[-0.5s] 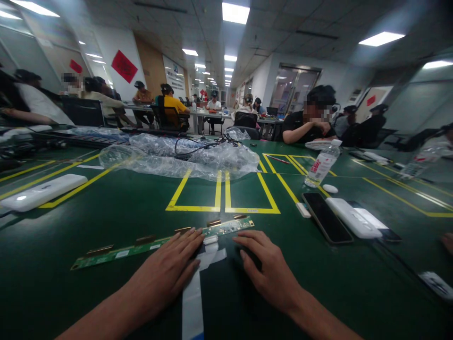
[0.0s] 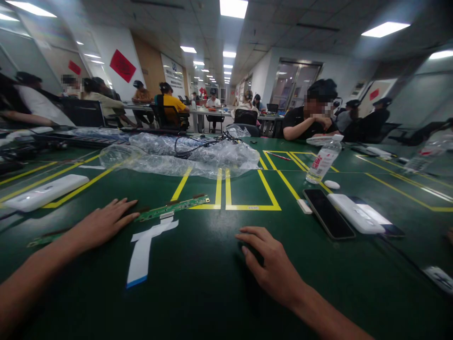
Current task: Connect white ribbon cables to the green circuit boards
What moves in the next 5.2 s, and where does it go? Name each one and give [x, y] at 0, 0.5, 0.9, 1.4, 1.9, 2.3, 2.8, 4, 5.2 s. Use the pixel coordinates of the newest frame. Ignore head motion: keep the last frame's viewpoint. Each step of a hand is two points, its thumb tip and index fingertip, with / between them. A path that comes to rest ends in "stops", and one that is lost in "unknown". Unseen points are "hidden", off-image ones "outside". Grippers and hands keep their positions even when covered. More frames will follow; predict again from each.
long green circuit board: [129, 219] [117, 220] [89, 218] [70, 223] [45, 229] [59, 220] [93, 226] [181, 247] [174, 242]
white ribbon cable with blue tip: [142, 246] [123, 249] [118, 232] [123, 229] [128, 227] [197, 300] [196, 297] [193, 302] [195, 283]
left hand: [129, 215]/[130, 205] [145, 219]/[146, 206] [124, 207]/[122, 198] unknown
right hand: [246, 250]/[234, 237] [243, 253]/[233, 240] [242, 254]/[232, 243] [242, 253]/[232, 243] [241, 253]/[232, 245] [230, 283]/[222, 248] [232, 288]/[221, 258] [236, 274]/[223, 260] [240, 261]/[227, 249]

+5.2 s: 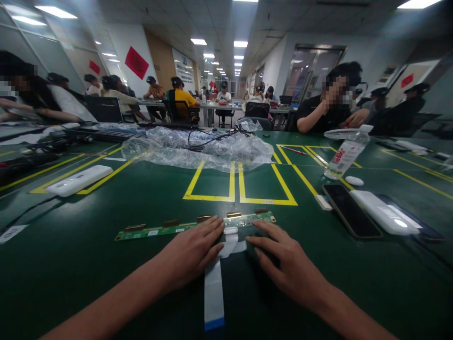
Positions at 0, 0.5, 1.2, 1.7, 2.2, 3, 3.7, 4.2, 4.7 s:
long green circuit board: [197, 228] [139, 223] [73, 217] [73, 217] [189, 212] [210, 229] [210, 230] [209, 229] [206, 227]
white ribbon cable with blue tip: [214, 269] [196, 247] [179, 226] [224, 292] [223, 290] [215, 284] [213, 282] [212, 281] [209, 277]
right hand: [258, 252]/[245, 239] [261, 254]/[248, 242] [258, 258]/[245, 243] [259, 258]/[244, 244] [255, 270]/[242, 249] [253, 281]/[238, 244] [257, 267]/[239, 246] [256, 265]/[239, 245] [261, 261]/[239, 242]

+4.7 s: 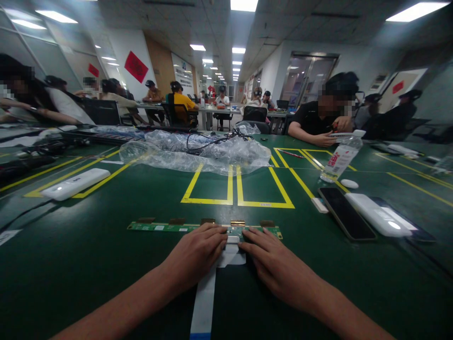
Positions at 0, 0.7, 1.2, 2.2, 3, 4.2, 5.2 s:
long green circuit board: [205, 230] [82, 217] [74, 219] [73, 219] [208, 236] [205, 238] [192, 232]
white ribbon cable with blue tip: [207, 280] [140, 204] [145, 206] [222, 292] [220, 290] [218, 290] [216, 270]
left hand: [224, 243]/[232, 238] [136, 197]/[131, 196] [141, 199]/[121, 192] [144, 193]/[126, 190] [227, 254]/[237, 239] [230, 247]/[232, 248] [220, 256]/[224, 228]
right hand: [259, 263]/[237, 245] [260, 256]/[245, 240] [258, 259]/[243, 243] [257, 267]/[242, 253] [253, 273]/[238, 250] [254, 261]/[240, 248] [258, 258]/[246, 243]

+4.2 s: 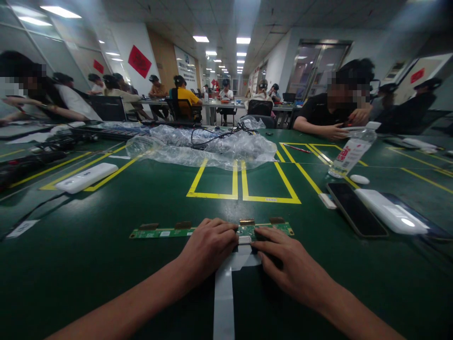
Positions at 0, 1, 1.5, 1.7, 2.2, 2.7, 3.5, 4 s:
long green circuit board: [212, 231] [199, 225] [155, 215] [139, 211] [101, 202] [94, 206] [214, 231] [215, 230]
white ribbon cable with blue tip: [224, 281] [222, 263] [221, 266] [221, 268] [221, 271] [224, 280] [220, 286] [220, 283]
left hand: [236, 241]/[237, 242] [225, 250]/[230, 222] unknown
right hand: [260, 256]/[246, 242] [264, 252]/[251, 237] [266, 252]/[252, 238] [266, 254]/[252, 240] [262, 259]/[248, 243] [262, 264]/[247, 244] [259, 271]/[244, 247] [263, 264]/[245, 248]

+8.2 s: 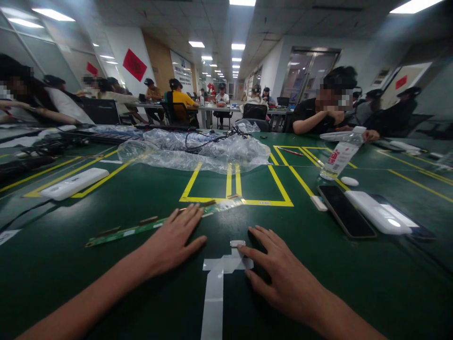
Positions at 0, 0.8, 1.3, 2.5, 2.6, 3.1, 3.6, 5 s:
long green circuit board: [168, 221] [197, 235] [193, 236] [194, 236] [193, 236] [193, 240] [192, 238] [160, 228]
white ribbon cable with blue tip: [215, 283] [212, 286] [213, 283] [213, 284] [213, 284] [210, 284] [213, 284] [203, 245]
left hand: [204, 237]/[203, 209] [223, 244]/[229, 236] [226, 243]/[231, 236] [224, 244]/[229, 236] [224, 244]/[229, 236] [224, 244]/[230, 237] [224, 243]/[230, 236] [201, 227]/[200, 210]
right hand: [251, 275]/[238, 248] [243, 284]/[234, 246] [247, 263]/[237, 243] [247, 263]/[235, 241] [246, 264]/[234, 241] [248, 259]/[236, 240] [248, 259]/[237, 243] [256, 255]/[243, 243]

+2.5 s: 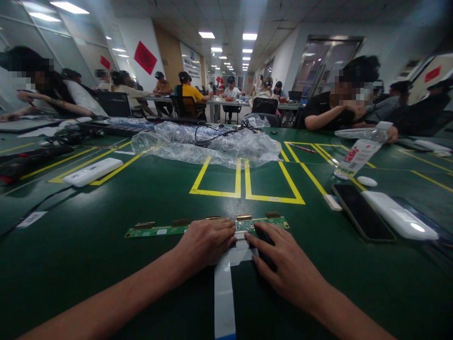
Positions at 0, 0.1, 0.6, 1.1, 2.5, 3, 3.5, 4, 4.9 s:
long green circuit board: [208, 228] [207, 228] [207, 231] [206, 229] [175, 218] [80, 205] [74, 212] [73, 207] [89, 206]
white ribbon cable with blue tip: [224, 275] [224, 275] [221, 275] [223, 275] [212, 237] [139, 187] [141, 187] [198, 225] [228, 278]
left hand: [235, 238]/[239, 230] [235, 238]/[239, 230] [235, 237]/[240, 231] [235, 236]/[240, 230] [212, 219]/[209, 203] [133, 184]/[122, 183] [136, 185]/[115, 182] [194, 223]/[187, 188] [150, 187]/[136, 187]
right hand: [258, 258]/[245, 235] [257, 259]/[245, 235] [259, 253]/[247, 234] [258, 253]/[248, 237] [267, 251]/[254, 238] [267, 253]/[254, 241] [266, 255]/[253, 243] [266, 256]/[254, 245] [262, 264]/[249, 245]

